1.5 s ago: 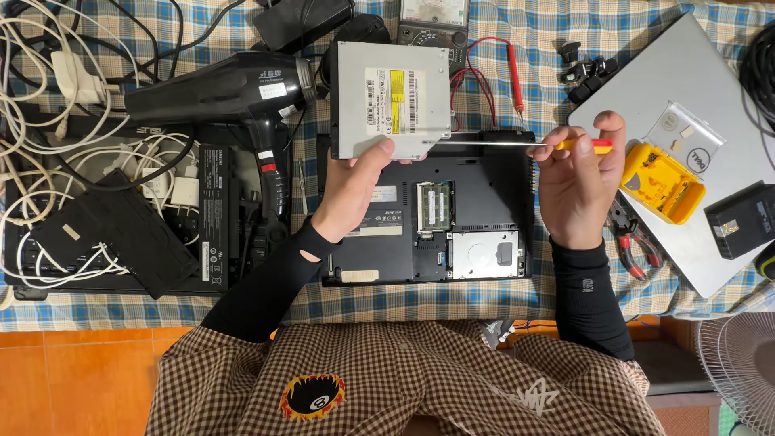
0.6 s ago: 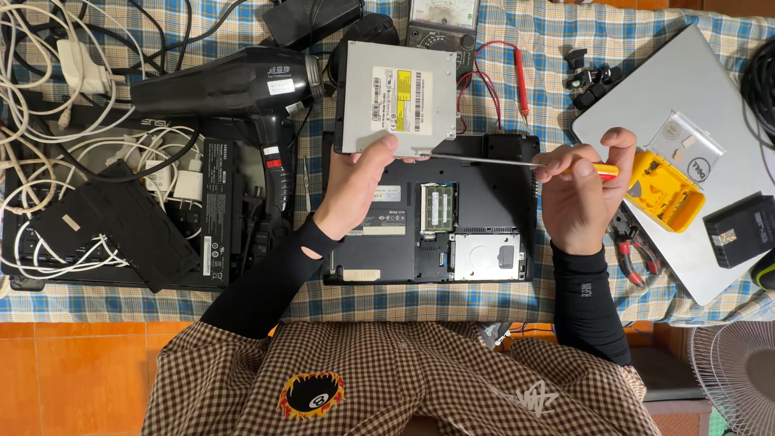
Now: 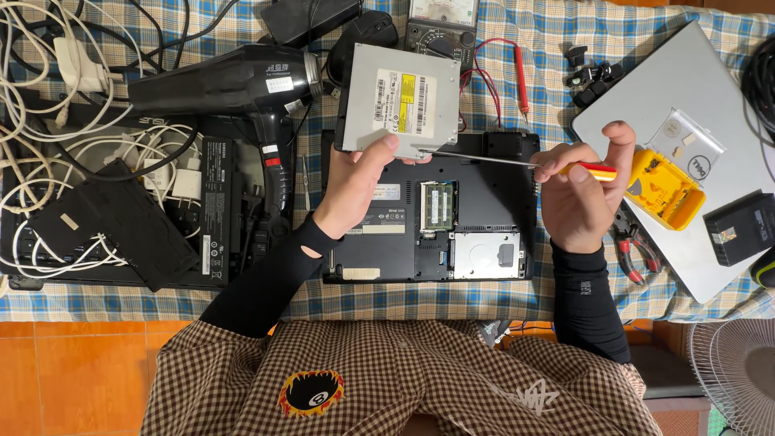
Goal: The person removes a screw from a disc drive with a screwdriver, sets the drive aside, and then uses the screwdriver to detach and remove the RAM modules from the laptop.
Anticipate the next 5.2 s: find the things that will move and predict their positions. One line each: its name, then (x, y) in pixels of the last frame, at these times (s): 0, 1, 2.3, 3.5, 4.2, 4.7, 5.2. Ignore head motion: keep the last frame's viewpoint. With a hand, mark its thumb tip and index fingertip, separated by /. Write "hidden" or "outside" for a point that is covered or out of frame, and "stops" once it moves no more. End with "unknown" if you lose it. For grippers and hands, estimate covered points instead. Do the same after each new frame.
silver disc drive with yellow label: (401, 102) (400, 99) (403, 97) (388, 97) stops
yellow and red handled screwdriver: (518, 162) (515, 163) (496, 149) (513, 150) stops
left hand: (393, 141)/(408, 126) (391, 138)/(410, 125) (382, 133)/(412, 119) (372, 132)/(402, 120) stops
right hand: (579, 164)/(605, 134) (575, 165)/(600, 137) (550, 170)/(569, 141) (579, 160)/(578, 141) (600, 155)/(578, 160) stops

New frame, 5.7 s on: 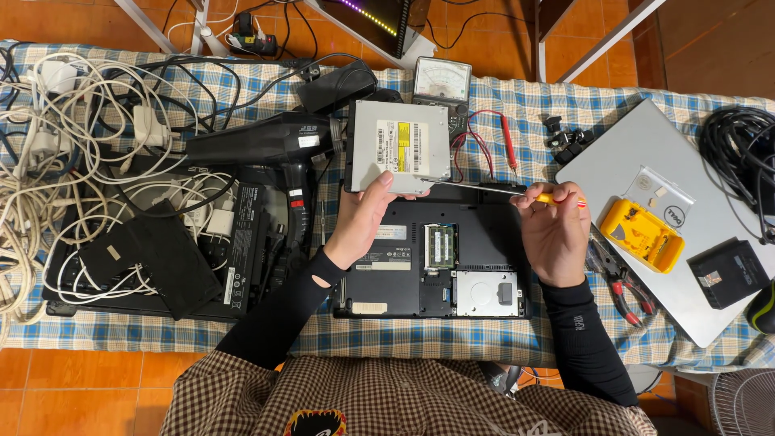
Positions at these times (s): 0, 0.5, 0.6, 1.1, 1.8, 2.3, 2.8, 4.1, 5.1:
left hand: (388, 177)/(410, 166) (389, 177)/(412, 167) (389, 178)/(411, 167) (391, 179)/(411, 168) (397, 183)/(413, 166) (405, 191)/(415, 170) (400, 186)/(413, 166) (405, 191)/(418, 170) (404, 191)/(419, 170)

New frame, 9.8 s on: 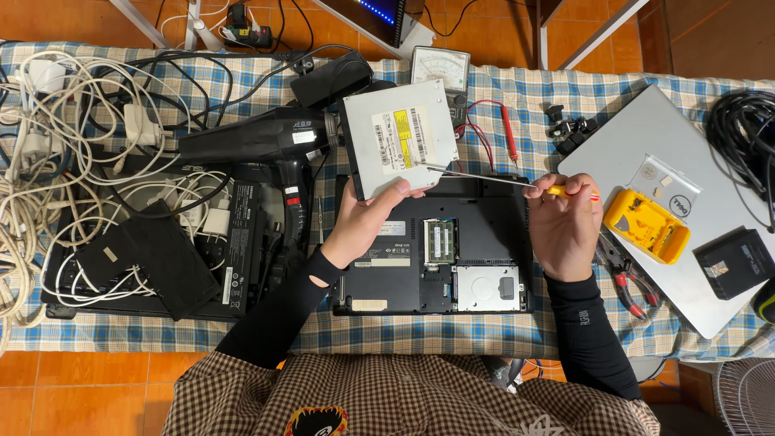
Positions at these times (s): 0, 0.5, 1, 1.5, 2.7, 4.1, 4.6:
left hand: (403, 186)/(415, 165) (402, 186)/(413, 164) (400, 186)/(413, 167) (396, 185)/(412, 168) stops

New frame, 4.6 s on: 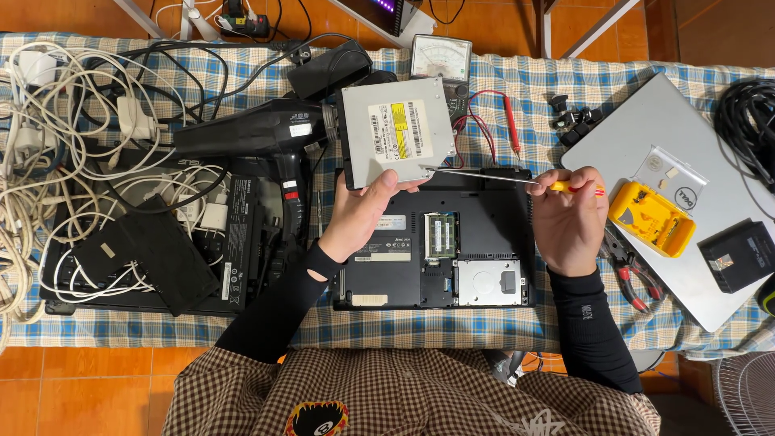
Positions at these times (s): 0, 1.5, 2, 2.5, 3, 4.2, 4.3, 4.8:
right hand: (596, 184)/(573, 192) (592, 185)/(571, 192) (592, 185)/(572, 193) (592, 186)/(572, 193) (592, 188)/(573, 194) (584, 204)/(571, 203) stops

